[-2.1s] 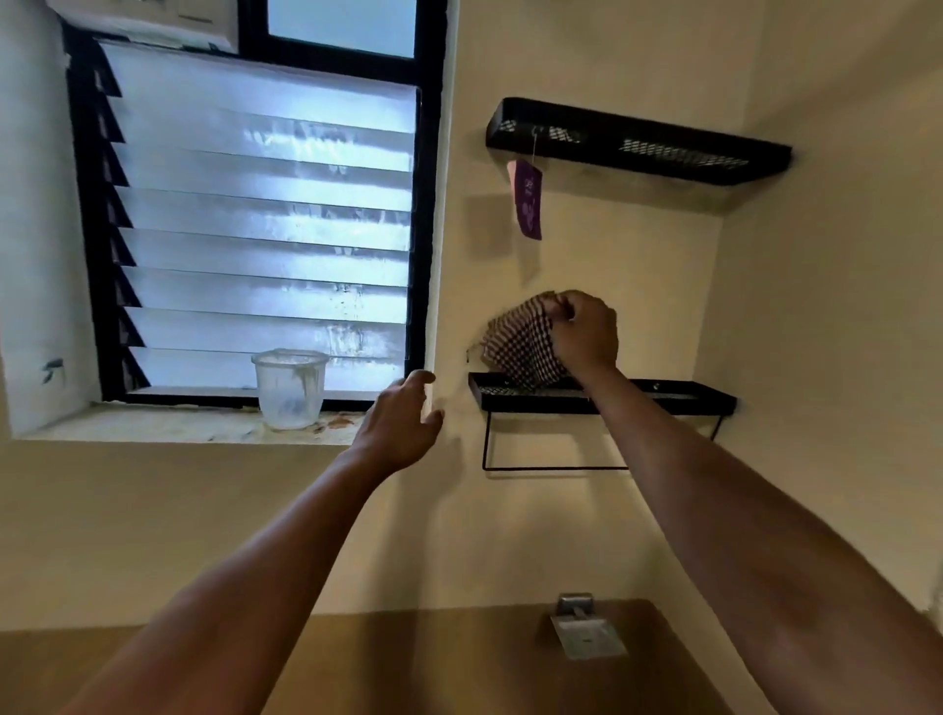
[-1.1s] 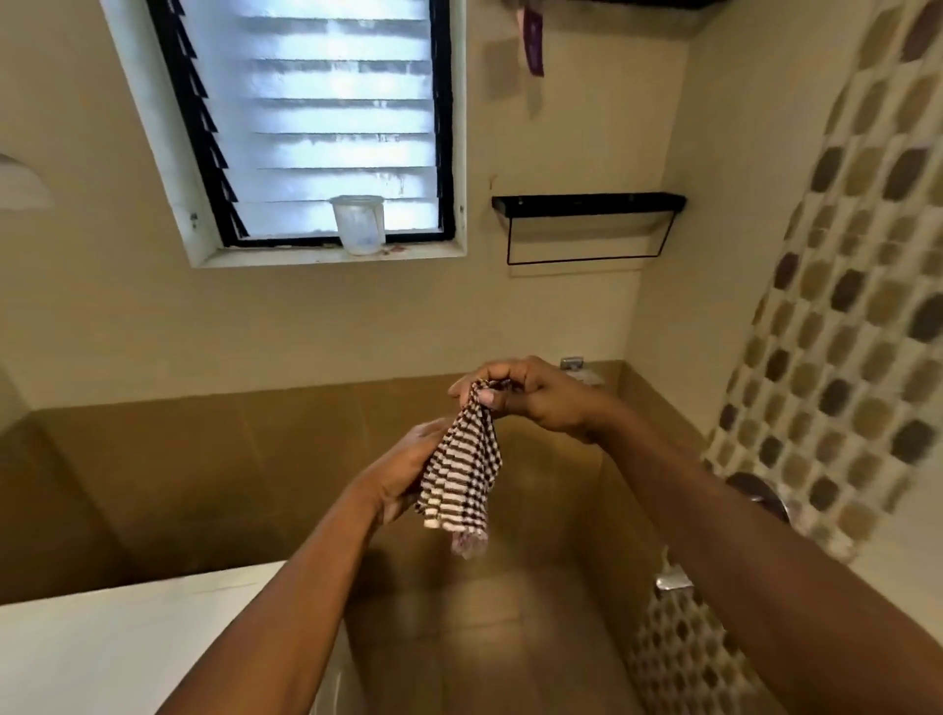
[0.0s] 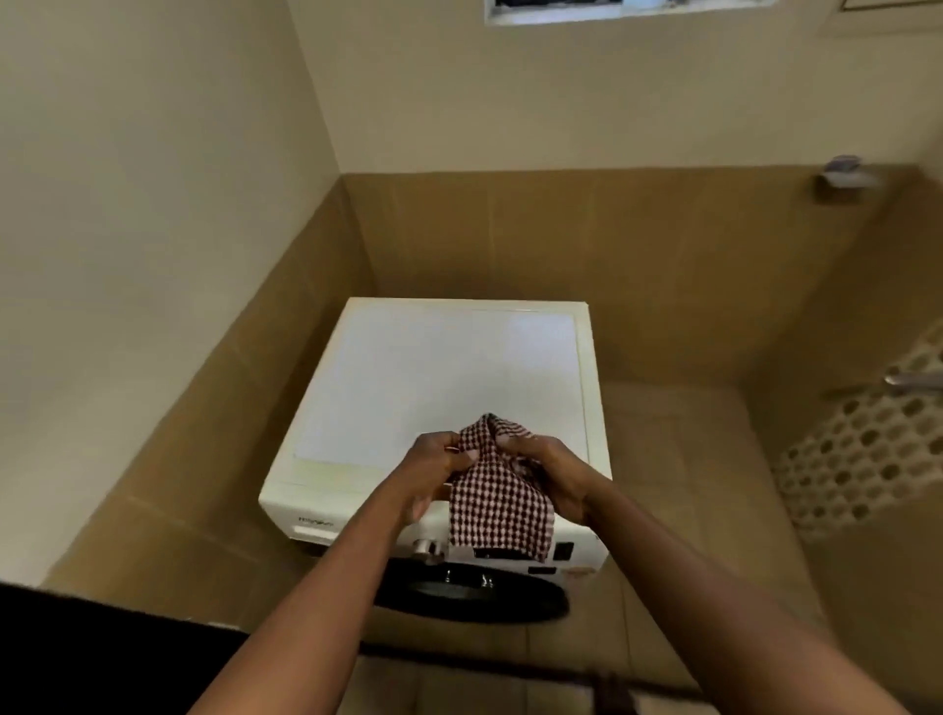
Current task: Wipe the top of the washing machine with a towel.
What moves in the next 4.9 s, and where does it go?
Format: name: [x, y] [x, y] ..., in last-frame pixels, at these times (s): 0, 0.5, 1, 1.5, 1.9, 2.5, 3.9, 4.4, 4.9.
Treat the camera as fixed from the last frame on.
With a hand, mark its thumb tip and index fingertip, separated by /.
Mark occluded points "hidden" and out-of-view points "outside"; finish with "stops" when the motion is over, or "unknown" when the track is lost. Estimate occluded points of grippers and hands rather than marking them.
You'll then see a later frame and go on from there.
red and white checkered towel: [497, 491] [500, 437] [465, 423] [489, 395] [517, 373] [525, 352] [464, 453] [397, 467] [405, 427]
left hand: [478, 455]/[482, 450] [443, 437]/[442, 441] [400, 416]/[408, 415] [417, 376]/[433, 352] [418, 353]/[443, 346] [422, 360]/[445, 356] [321, 481]/[279, 429] [314, 504]/[283, 426] [310, 504]/[290, 422]
right hand: [497, 449]/[487, 449] [513, 397]/[511, 418] [421, 459]/[443, 453] [459, 380]/[494, 364] [486, 363]/[525, 349] [499, 344]/[528, 332] [437, 457]/[467, 427] [371, 470]/[399, 438] [374, 424]/[408, 399]

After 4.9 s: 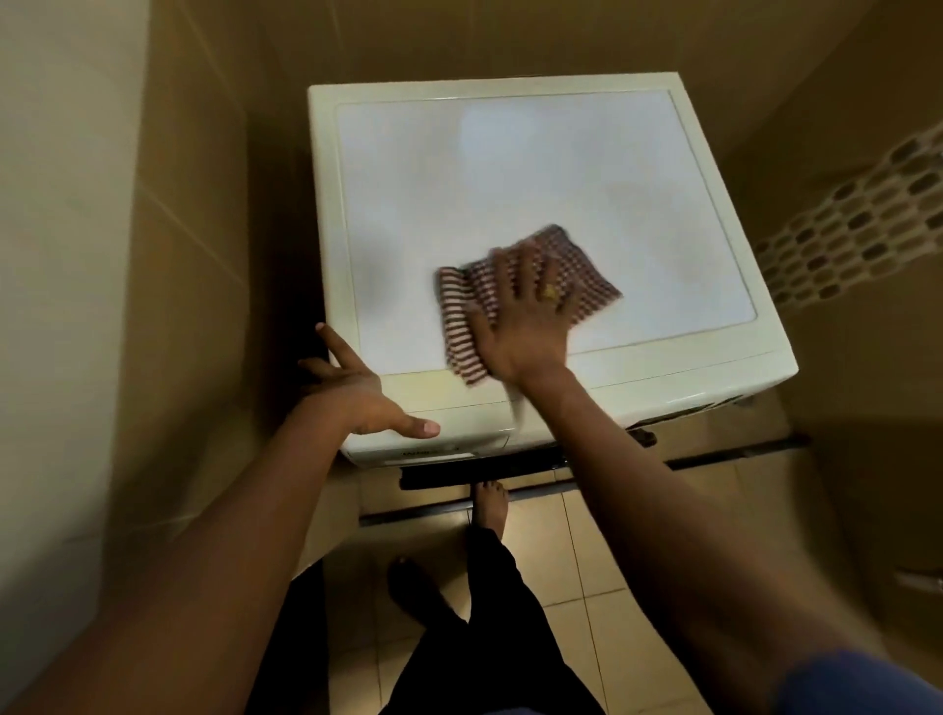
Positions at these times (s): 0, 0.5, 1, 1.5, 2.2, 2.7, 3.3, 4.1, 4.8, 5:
red and white checkered towel: [519, 298] [458, 307] [446, 359] [440, 379] [519, 384] [612, 372] [726, 287] [648, 126] [499, 126] [426, 144]
left hand: [438, 437]/[326, 323] [435, 433]/[327, 324] [438, 432]/[314, 326] [370, 448]/[323, 364] [451, 365]/[423, 300] [509, 353]/[499, 294] [590, 285]/[586, 228] [543, 214]/[539, 170] [393, 231]/[317, 196] [388, 217]/[316, 195]
right hand: [474, 302]/[506, 254] [433, 331]/[424, 277] [435, 383]/[421, 314] [432, 406]/[403, 354] [490, 398]/[496, 333] [586, 393]/[594, 329] [697, 275]/[730, 241] [619, 122]/[640, 92] [478, 135]/[474, 86] [409, 157]/[395, 112]

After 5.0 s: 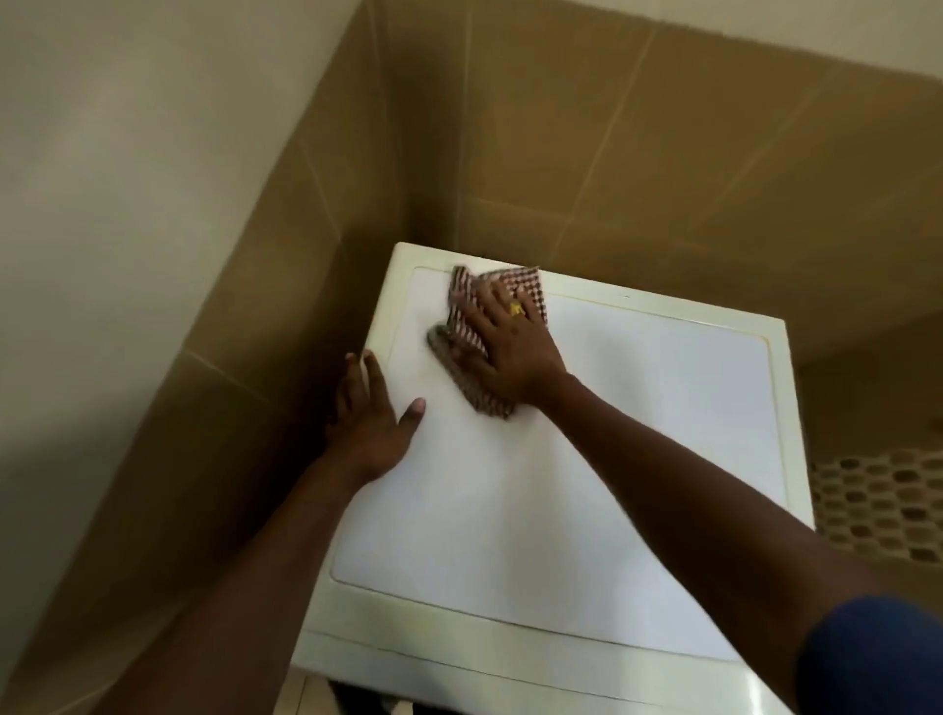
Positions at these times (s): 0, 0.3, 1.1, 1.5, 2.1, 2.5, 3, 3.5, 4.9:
red and white checkered towel: [486, 333] [444, 290] [509, 345] [522, 399] [391, 488] [353, 533] [355, 616] [486, 633] outside
left hand: [421, 399]/[362, 354] [420, 376]/[354, 353] [393, 368]/[359, 359] [347, 484]/[331, 431] [346, 477]/[333, 426] [336, 554]/[319, 499] [299, 622]/[294, 562] [334, 569]/[324, 511] [571, 659]/[601, 523]
right hand: [464, 344]/[468, 293] [408, 292]/[424, 245] [465, 345]/[499, 302] [482, 394]/[515, 348] [361, 513]/[367, 441] [325, 561]/[327, 488] [334, 661]/[326, 579] [450, 660]/[466, 576] [732, 707]/[771, 649]

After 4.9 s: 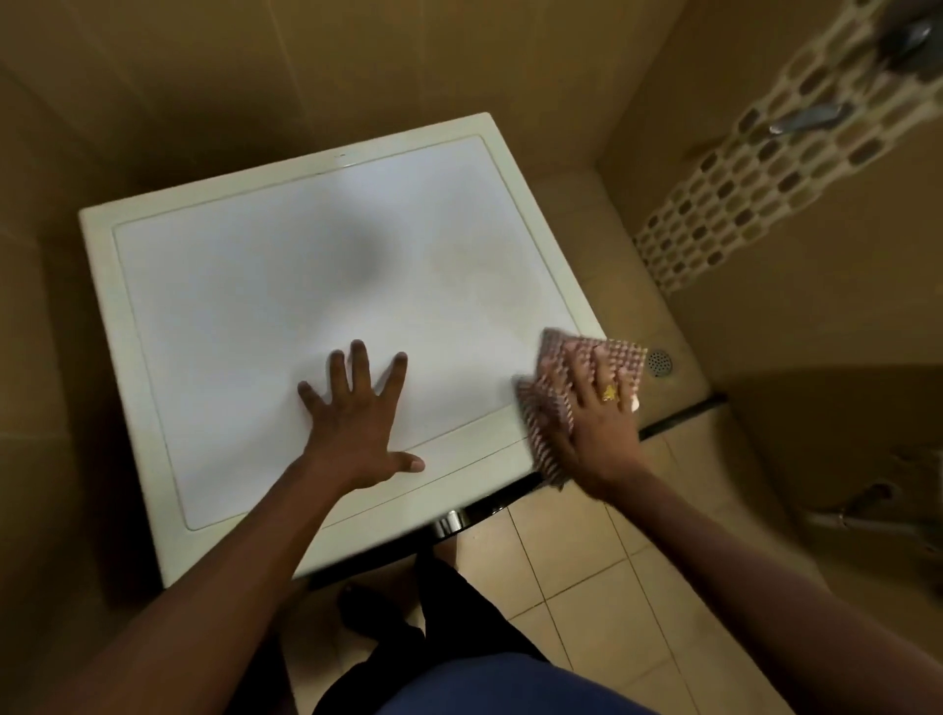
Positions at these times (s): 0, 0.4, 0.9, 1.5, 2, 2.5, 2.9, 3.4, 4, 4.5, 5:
red and white checkered towel: [578, 401] [462, 448] [173, 560] outside [551, 646] [831, 519] [807, 374] [849, 201] outside outside outside
left hand: [426, 458]/[395, 349] [351, 460]/[310, 400] [160, 670]/[91, 641] outside [538, 685]/[526, 634] [836, 510]/[819, 520] [798, 370]/[803, 319] [837, 174]/[838, 158] outside outside outside
right hand: [543, 413]/[552, 360] [435, 492]/[432, 424] [190, 642]/[134, 594] outside [647, 560]/[542, 599] [865, 493]/[837, 463] [865, 338]/[883, 267] [886, 199]/[883, 181] outside outside outside

